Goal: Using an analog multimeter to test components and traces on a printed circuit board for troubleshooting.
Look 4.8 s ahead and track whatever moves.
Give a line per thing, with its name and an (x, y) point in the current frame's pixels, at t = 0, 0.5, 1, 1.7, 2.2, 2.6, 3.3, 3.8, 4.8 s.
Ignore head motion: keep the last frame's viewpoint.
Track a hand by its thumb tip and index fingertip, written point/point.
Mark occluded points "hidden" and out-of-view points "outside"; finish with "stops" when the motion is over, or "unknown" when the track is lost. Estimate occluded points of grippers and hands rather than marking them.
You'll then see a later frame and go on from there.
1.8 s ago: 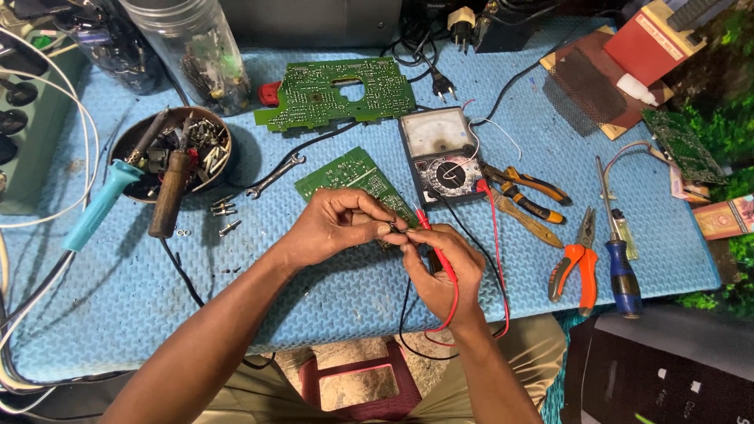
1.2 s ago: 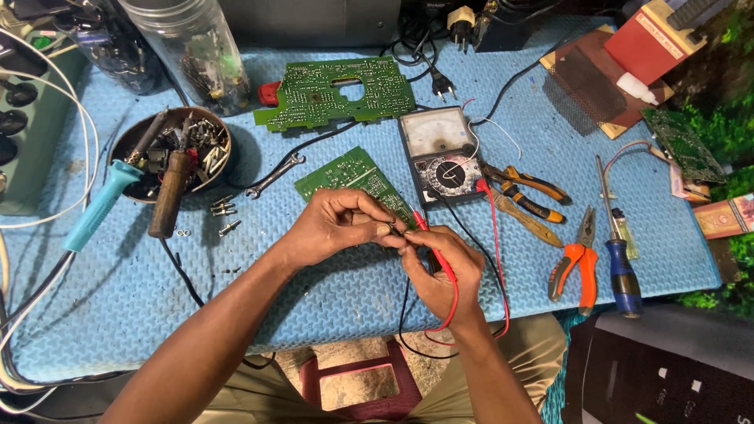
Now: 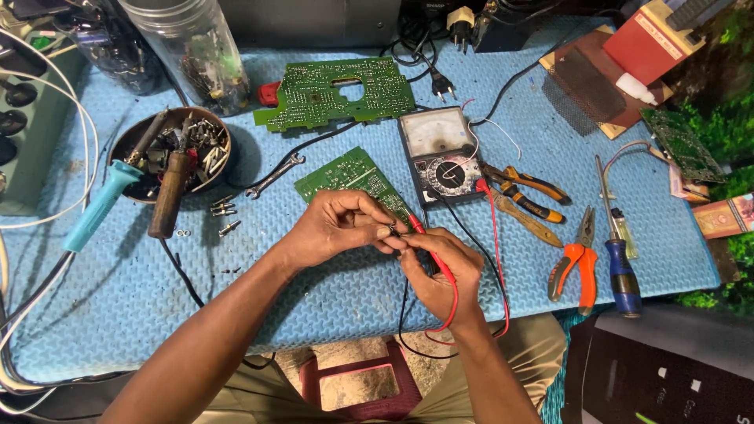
right hand: (404, 246)/(406, 244) (404, 244)/(406, 242) (405, 245)/(407, 242) (403, 244)/(405, 242) (403, 245)/(405, 241) (432, 240)/(422, 224) (418, 254)/(416, 238) stops

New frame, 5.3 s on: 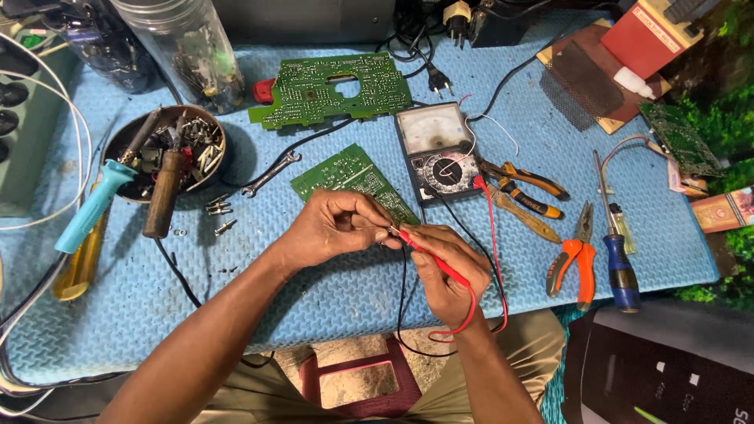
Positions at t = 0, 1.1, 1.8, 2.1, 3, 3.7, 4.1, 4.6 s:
red multimeter probe: (432, 257) (436, 246) (442, 244) (442, 246) (446, 245) (429, 260) stops
right hand: (417, 251)/(411, 238) (396, 242)/(406, 227) (404, 235)/(412, 226) (403, 236)/(411, 229) (421, 235)/(418, 226) (407, 253)/(409, 237) stops

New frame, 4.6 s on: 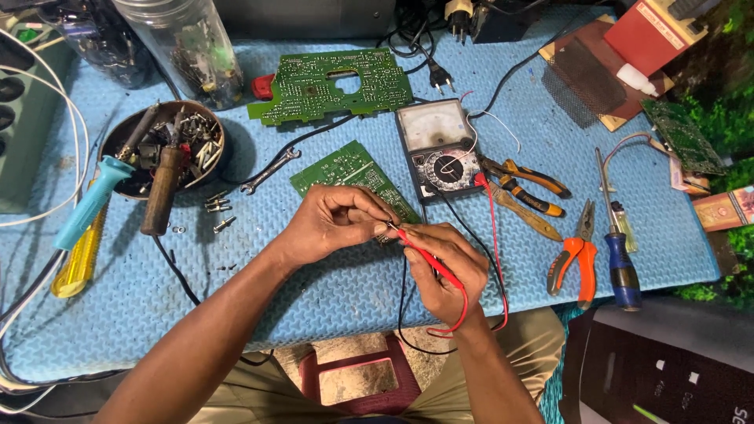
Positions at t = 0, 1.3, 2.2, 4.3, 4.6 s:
red multimeter probe: (430, 259) (429, 259) (440, 247) hidden hidden
small black electronic component: (390, 225) (390, 224) (386, 221) (312, 147) (316, 144)
left hand: (383, 231)/(386, 220) (383, 229)/(387, 218) (383, 229)/(386, 217) (310, 155)/(313, 148) (312, 151)/(317, 147)
right hand: (408, 247)/(406, 239) (404, 247)/(405, 240) (412, 239)/(414, 223) unknown

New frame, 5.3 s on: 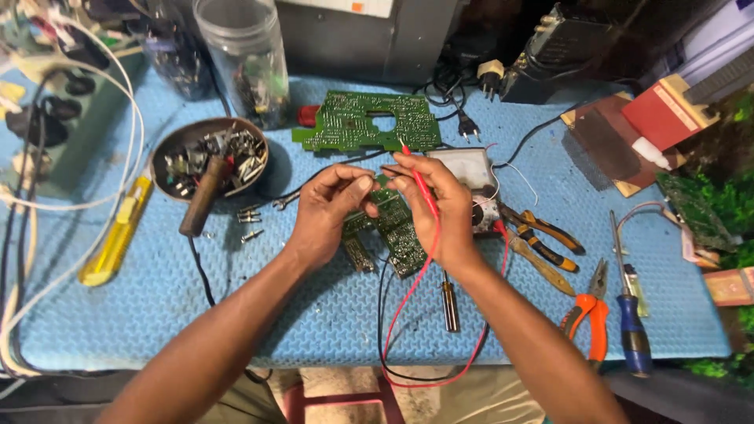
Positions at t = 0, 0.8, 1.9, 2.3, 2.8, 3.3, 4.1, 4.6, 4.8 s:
red multimeter probe: (419, 181) (421, 187) (412, 202) stops
small black electronic component: (375, 178) (377, 174) (389, 188) stops
black multimeter test lead: (381, 318) (373, 297) (362, 300) stops
left hand: (367, 181)/(370, 175) (374, 182)/(371, 168) (384, 196)/(385, 181) stops
right hand: (399, 177)/(398, 156) (400, 177)/(398, 168) (395, 193)/(393, 187) stops

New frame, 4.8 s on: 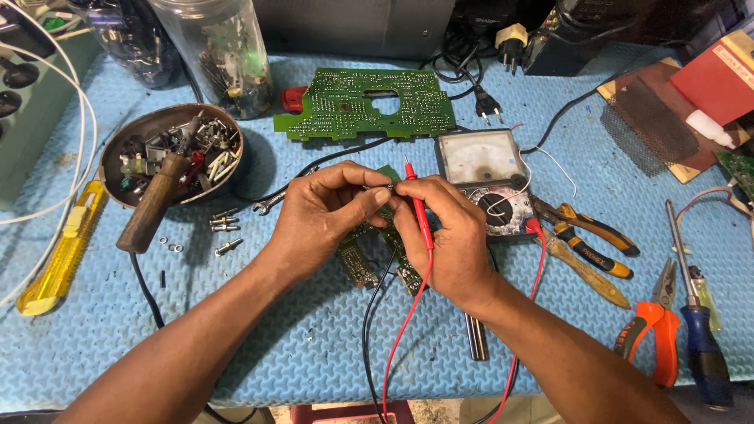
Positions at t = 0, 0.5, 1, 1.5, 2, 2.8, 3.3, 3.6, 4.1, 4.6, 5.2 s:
red multimeter probe: (419, 206) (419, 206) (418, 208) (418, 210) (419, 209) (422, 205) (425, 207) (422, 207) (434, 200) stops
left hand: (389, 197)/(390, 179) (387, 193)/(386, 178) (386, 194)/(385, 179) (387, 194)/(386, 176) (387, 193)/(387, 178) (383, 188)/(386, 177) (382, 189)/(385, 179) (381, 188)/(386, 178) (377, 186)/(382, 176) (386, 197)/(388, 185) (385, 200)/(388, 190)
right hand: (398, 198)/(395, 191) (398, 196)/(394, 187) (391, 198)/(392, 191) (389, 198)/(390, 193) (391, 197)/(393, 193) (390, 199)/(396, 188) (395, 197)/(400, 191) (398, 201)/(396, 193) (414, 192)/(408, 182) (398, 194)/(406, 183) (400, 194)/(404, 186)

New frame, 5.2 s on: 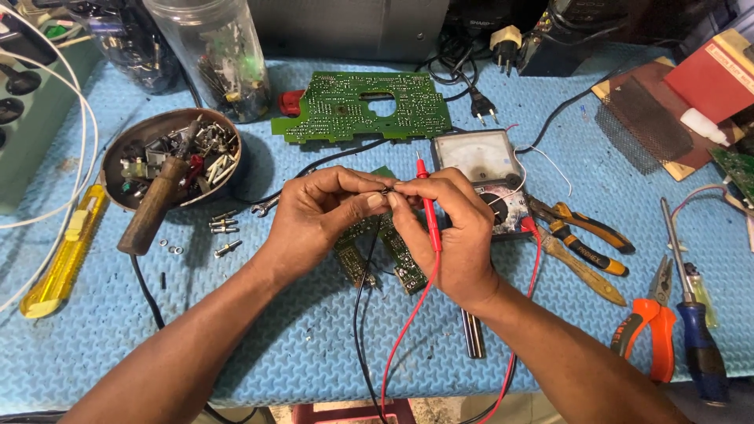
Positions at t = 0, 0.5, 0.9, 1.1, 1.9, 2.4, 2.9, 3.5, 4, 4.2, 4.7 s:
red multimeter probe: (429, 205) (428, 209) (443, 200) (448, 201) (432, 200) (433, 199) (433, 201) (433, 202) (431, 210) stops
right hand: (395, 194)/(398, 186) (402, 190)/(400, 189) (423, 186)/(412, 169) (427, 186)/(415, 157) (412, 191)/(405, 170) (414, 190)/(406, 172) (415, 191)/(406, 171) (415, 192)/(407, 172) (415, 201)/(409, 186) stops

